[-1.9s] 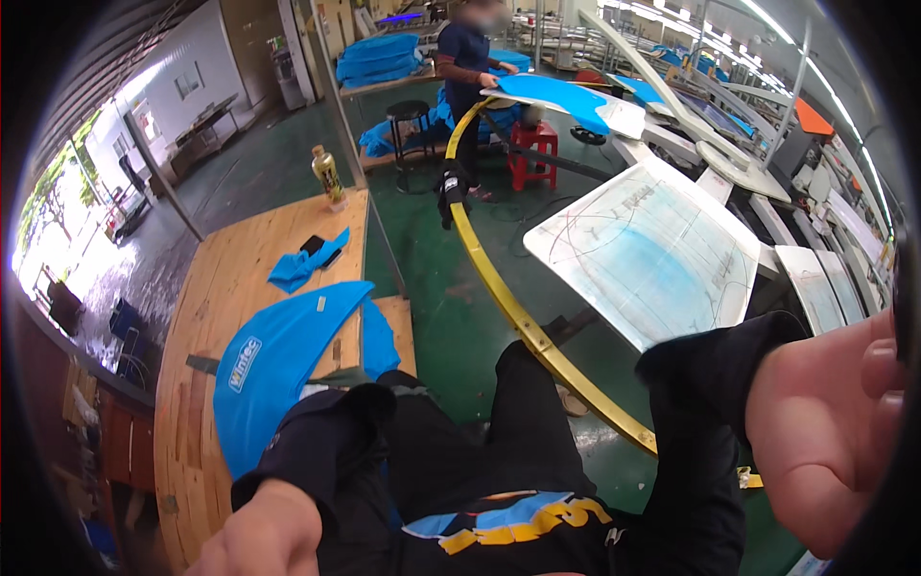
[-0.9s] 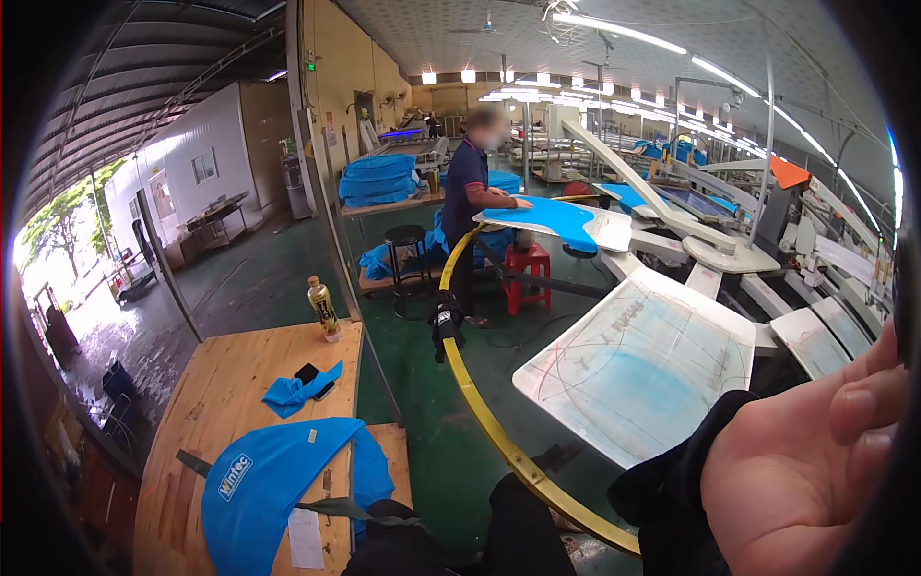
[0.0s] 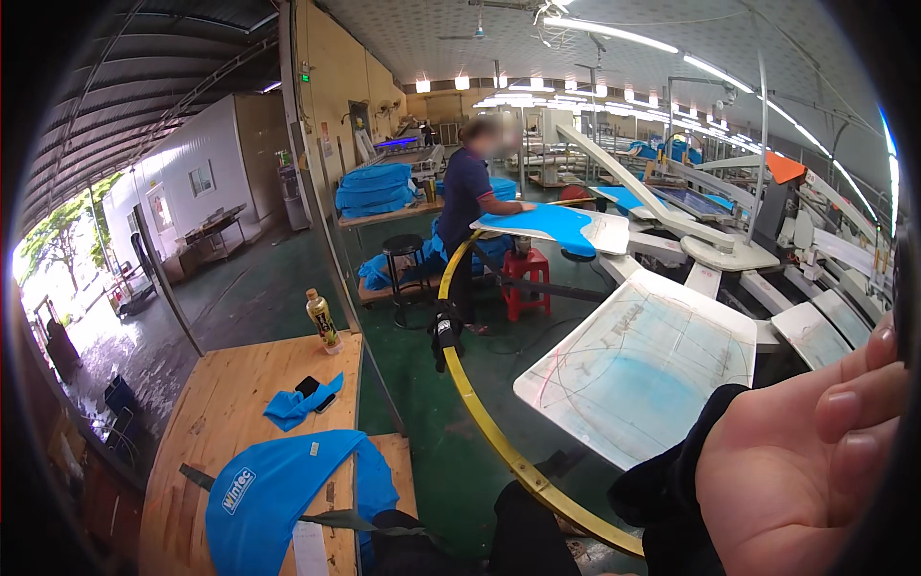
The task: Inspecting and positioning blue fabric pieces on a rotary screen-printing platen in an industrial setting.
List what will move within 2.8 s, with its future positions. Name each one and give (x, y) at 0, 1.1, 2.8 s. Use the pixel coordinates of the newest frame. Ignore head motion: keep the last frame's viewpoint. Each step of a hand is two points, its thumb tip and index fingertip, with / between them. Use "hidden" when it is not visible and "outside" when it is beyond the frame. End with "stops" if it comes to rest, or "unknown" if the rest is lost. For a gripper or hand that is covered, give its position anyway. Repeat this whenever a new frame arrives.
right hand: (693, 565)/outside outside (757, 495)/(777, 438)

